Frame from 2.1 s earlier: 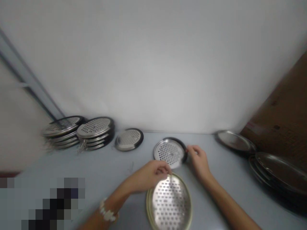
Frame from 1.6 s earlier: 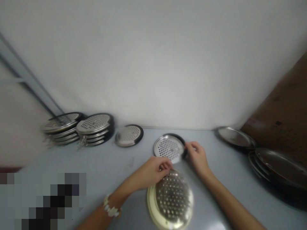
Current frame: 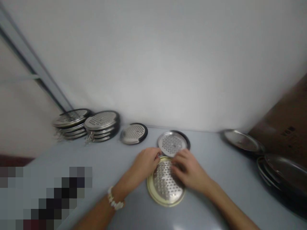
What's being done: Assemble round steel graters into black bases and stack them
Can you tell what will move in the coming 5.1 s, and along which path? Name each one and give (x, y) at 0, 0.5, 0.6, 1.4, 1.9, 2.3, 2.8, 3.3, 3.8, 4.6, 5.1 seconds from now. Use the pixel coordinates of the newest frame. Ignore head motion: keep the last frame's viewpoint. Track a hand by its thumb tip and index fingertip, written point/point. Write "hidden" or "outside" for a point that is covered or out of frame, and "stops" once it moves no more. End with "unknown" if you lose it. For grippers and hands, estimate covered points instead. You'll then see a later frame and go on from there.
right hand: (173, 166)/(173, 167) (168, 178)/(170, 168) (168, 177)/(170, 169) (168, 176)/(168, 166) (168, 176)/(167, 167) (168, 176)/(169, 169) (169, 177)/(170, 169) (170, 177)/(171, 170) (169, 178)/(169, 165) (165, 174)/(166, 165) (164, 178)/(166, 165)

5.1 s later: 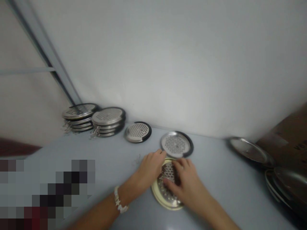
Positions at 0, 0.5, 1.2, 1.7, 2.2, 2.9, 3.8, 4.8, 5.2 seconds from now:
perforated steel disc with yellowish rim: (169, 184) (169, 185) (170, 184) (170, 183) (171, 183) (172, 184) (169, 192) (169, 192) hidden
round steel grater lid: (176, 145) (176, 145) (176, 145) (176, 145) (176, 145) (176, 145) (176, 145) (172, 170) (169, 184)
left hand: (161, 159)/(164, 160) (161, 159)/(165, 161) (161, 160)/(165, 160) (163, 158)/(165, 160) (164, 157)/(165, 160) (164, 159)/(166, 162) (161, 155)/(168, 154) (167, 150)/(167, 151) (167, 158)/(168, 160)
right hand: (166, 180)/(168, 167) (167, 176)/(169, 167) (167, 177)/(170, 169) (169, 177)/(169, 169) (174, 186)/(170, 159) (176, 195)/(176, 173) (182, 160)/(179, 157) (201, 148)/(196, 142) (195, 150)/(191, 145)

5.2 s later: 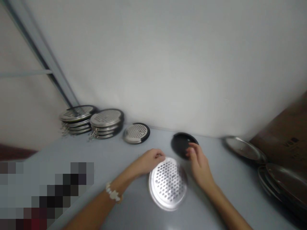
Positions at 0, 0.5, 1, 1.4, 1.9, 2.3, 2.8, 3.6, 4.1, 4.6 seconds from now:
round steel grater lid: (168, 183) (165, 176) (165, 169) (169, 161) (175, 158) (179, 161) (172, 149) (172, 154) (173, 154) (173, 159)
round black base: (184, 144) (184, 144) (184, 144) (184, 144) (184, 144) (184, 144) (195, 142) (189, 144) (187, 147) (188, 155)
left hand: (165, 158)/(166, 160) (162, 153)/(161, 154) (159, 150)/(156, 154) (160, 143)/(160, 150) (167, 147)/(169, 150) (172, 156)/(173, 153) (164, 145)/(166, 146) (165, 150)/(161, 145) (163, 153)/(162, 145) unknown
right hand: (191, 149)/(188, 145) (174, 175)/(175, 151) (172, 193)/(169, 156) (181, 153)/(178, 151) (185, 149)/(183, 150) (190, 147)/(186, 152) (196, 147)/(196, 144) (194, 148)/(192, 149) (192, 146)/(190, 143) (187, 152)/(185, 152)

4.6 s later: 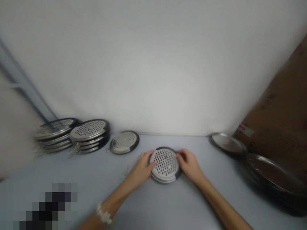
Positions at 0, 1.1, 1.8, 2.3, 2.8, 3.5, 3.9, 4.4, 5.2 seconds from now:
round steel grater lid: (165, 164) (159, 157) hidden hidden hidden hidden hidden hidden hidden
round black base: (176, 158) (169, 156) (165, 159) (163, 164) stops
small metal hook clip: hidden hidden hidden hidden hidden (158, 161) (163, 164) stops
right hand: (177, 155)/(175, 156) (178, 150)/(179, 144) (175, 156)/(176, 146) (172, 158)/(170, 148) (165, 169)/(156, 162) (162, 173)/(158, 163) (165, 165)/(164, 169) (165, 167)/(161, 169) (165, 166)/(163, 166)

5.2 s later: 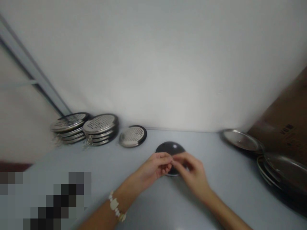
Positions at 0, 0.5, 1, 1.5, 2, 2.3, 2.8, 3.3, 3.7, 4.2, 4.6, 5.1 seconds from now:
left hand: (174, 159)/(172, 162) (175, 158)/(171, 161) (172, 157)/(170, 159) (174, 160)/(177, 161) (175, 162)/(177, 164) (176, 163)/(178, 164) (172, 165)/(176, 165) (168, 163)/(172, 165) (170, 164)/(172, 167) (168, 163)/(170, 166) (175, 161)/(177, 164) (173, 159)/(174, 164)
right hand: (173, 161)/(171, 161) (172, 162)/(169, 164) (174, 158)/(177, 160) (175, 156)/(176, 156) (176, 159)/(172, 161) (178, 161)/(173, 161) (177, 161)/(173, 162) (177, 157)/(173, 153) (177, 159)/(175, 162) (176, 163)/(174, 167) (178, 155)/(179, 159) (177, 155)/(177, 159)

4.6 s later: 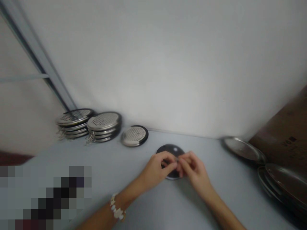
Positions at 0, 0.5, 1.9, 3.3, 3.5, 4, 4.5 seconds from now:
small metal hook clip: (177, 160) (175, 160) (176, 161) (176, 162) (176, 165) (175, 164) (170, 167)
left hand: (176, 164)/(178, 167) (174, 161)/(175, 167) (175, 164)/(178, 168) (174, 162)/(177, 161) (177, 167)/(178, 165) (176, 165)/(175, 162) (169, 168)/(173, 166)
right hand: (179, 158)/(180, 163) (178, 158)/(178, 162) (179, 158)/(180, 162) (173, 163)/(174, 168) (173, 166)/(174, 172) (174, 166)/(172, 168) (169, 170)/(169, 169)

